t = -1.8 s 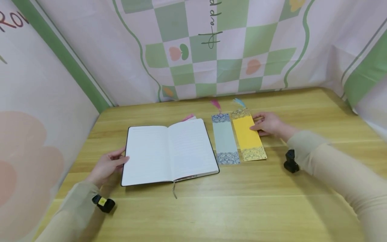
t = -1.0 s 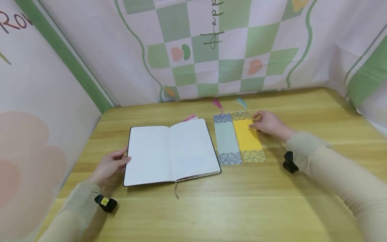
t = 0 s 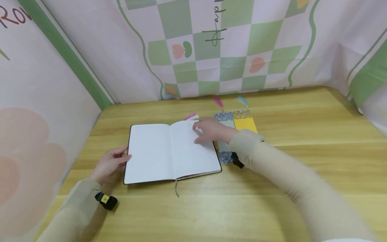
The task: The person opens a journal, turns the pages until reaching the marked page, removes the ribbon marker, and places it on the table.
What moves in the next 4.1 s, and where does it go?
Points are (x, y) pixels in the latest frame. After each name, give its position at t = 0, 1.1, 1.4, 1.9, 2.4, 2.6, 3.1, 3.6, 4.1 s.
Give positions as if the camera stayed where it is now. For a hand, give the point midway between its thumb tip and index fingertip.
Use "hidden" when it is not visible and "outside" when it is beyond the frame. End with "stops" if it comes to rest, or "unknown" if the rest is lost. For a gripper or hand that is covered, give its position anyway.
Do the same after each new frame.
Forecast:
right hand: (202, 136) (202, 130) (203, 129) (206, 122) (188, 122) (180, 131) (170, 150) (169, 155) (178, 154)

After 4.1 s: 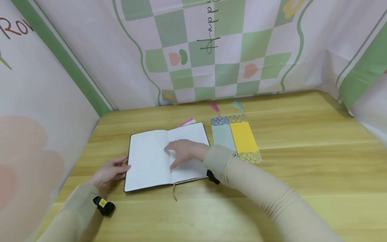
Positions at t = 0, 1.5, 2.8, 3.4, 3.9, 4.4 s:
left hand: (138, 161) (138, 162) (138, 162) (137, 162) (135, 156) (135, 150)
right hand: (176, 157) (197, 135) (178, 132) (164, 157) (166, 161) (167, 158)

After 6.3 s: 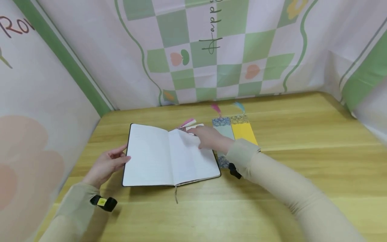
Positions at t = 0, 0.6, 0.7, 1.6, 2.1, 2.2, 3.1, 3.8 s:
red bookmark with pink tassel: hidden (189, 177) (189, 177) (189, 177) (189, 177) (181, 154) (181, 153) (230, 119)
right hand: (201, 138) (202, 128) (199, 125) (161, 164) (174, 142) (184, 135) (192, 141) (243, 109)

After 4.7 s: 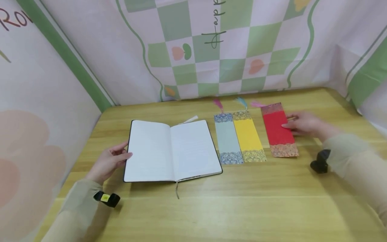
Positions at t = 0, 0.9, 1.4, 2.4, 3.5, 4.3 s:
red bookmark with pink tassel: (279, 129) (272, 132) stops
right hand: (290, 122) (282, 122) (238, 124) (201, 129) (203, 123) (172, 144)

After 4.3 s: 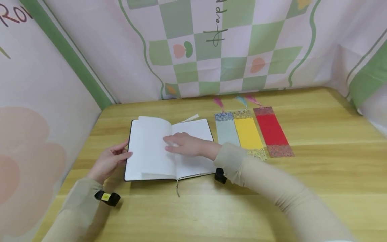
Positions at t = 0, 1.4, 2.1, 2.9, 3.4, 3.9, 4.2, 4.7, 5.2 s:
right hand: (173, 142) (197, 132) (200, 131) (205, 124) (183, 130) (161, 155) (159, 157) (169, 133) (203, 123)

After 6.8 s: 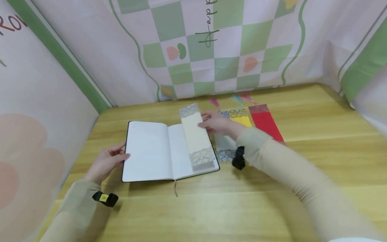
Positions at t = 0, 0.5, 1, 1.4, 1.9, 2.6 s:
cream bookmark with white tassel: (197, 136) (272, 107) (297, 120) (295, 126) stops
left hand: (137, 147) (137, 147) (137, 147) (136, 147) (137, 146) (158, 128)
right hand: (208, 121) (283, 94) (308, 108) (304, 118) (294, 111) (184, 123)

